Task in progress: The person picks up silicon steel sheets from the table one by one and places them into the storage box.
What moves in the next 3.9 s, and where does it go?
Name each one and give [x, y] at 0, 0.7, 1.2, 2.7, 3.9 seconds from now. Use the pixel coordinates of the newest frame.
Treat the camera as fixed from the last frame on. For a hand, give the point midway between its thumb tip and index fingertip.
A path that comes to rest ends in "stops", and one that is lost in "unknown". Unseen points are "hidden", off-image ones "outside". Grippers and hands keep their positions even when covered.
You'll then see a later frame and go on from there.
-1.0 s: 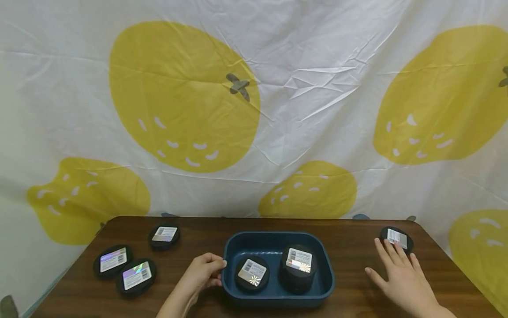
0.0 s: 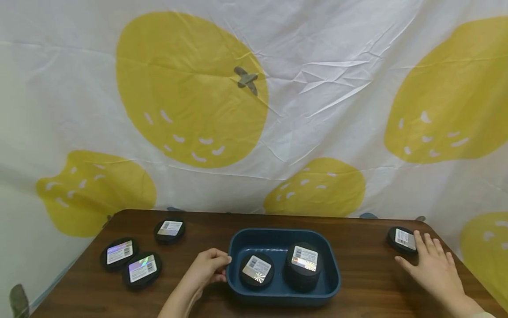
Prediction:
black disc with barcode label: [403, 240] [403, 238] [403, 238] [401, 241] [387, 235]
right hand: [391, 234] [393, 229] [393, 229] [390, 235] [375, 228]

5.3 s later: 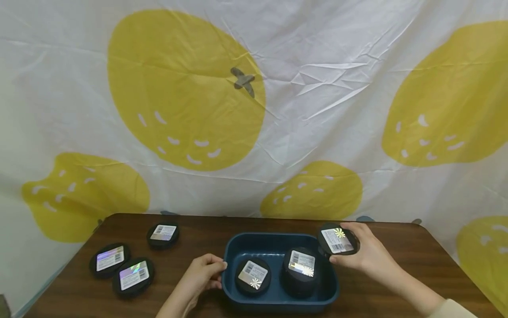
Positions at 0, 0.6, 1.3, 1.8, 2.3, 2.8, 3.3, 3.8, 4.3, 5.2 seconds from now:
black disc with barcode label: [338, 241] [308, 258] [305, 259] stops
right hand: [324, 235] [297, 250] [295, 251] [296, 249] [294, 251] [301, 250] [322, 259] [321, 265] stops

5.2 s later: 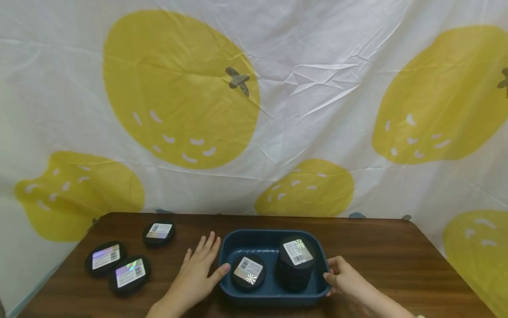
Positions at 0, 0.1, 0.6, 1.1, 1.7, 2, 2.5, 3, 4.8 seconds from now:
black disc with barcode label: [106, 258] [106, 258] [106, 258] [106, 258] [106, 258] [106, 258] [106, 258] [106, 259] [89, 262]
left hand: [224, 244] [225, 245] [218, 246] [200, 245] [156, 242] [136, 243] [111, 238] [109, 248] [96, 253]

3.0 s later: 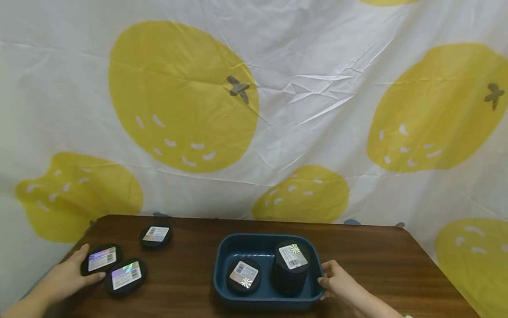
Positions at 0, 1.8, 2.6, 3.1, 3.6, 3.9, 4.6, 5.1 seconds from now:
black disc with barcode label: [102, 261] [84, 264] [108, 247] [143, 246] [182, 251] [196, 251] [232, 248] [245, 264]
left hand: [105, 250] [92, 255] [116, 238] [149, 238] [187, 243] [199, 243] [232, 241] [244, 255]

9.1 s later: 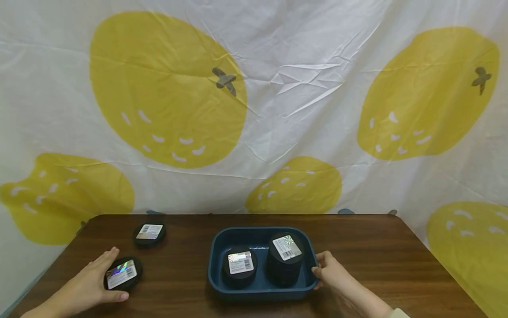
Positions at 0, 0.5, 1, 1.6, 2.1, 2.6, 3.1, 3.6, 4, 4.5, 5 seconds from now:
black disc with barcode label: [122, 275] [121, 275] [121, 274] [122, 275] [126, 273] [150, 261] [169, 256] [182, 253] [202, 252] [226, 252] [238, 256]
left hand: [130, 264] [125, 267] [126, 267] [126, 268] [131, 263] [153, 254] [171, 250] [183, 246] [201, 245] [224, 244] [235, 248]

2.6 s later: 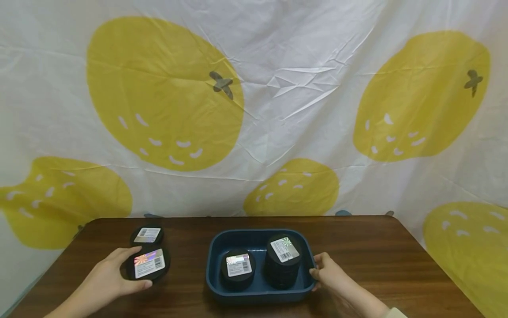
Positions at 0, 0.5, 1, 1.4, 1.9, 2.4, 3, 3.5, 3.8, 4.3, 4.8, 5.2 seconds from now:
black disc with barcode label: [148, 264] [166, 259] [180, 256] [200, 254] [224, 254] [236, 258] stops
left hand: [151, 257] [168, 253] [181, 249] [199, 248] [222, 246] [233, 250] [235, 254] [234, 253] [234, 249] [226, 249] [214, 250] [203, 248]

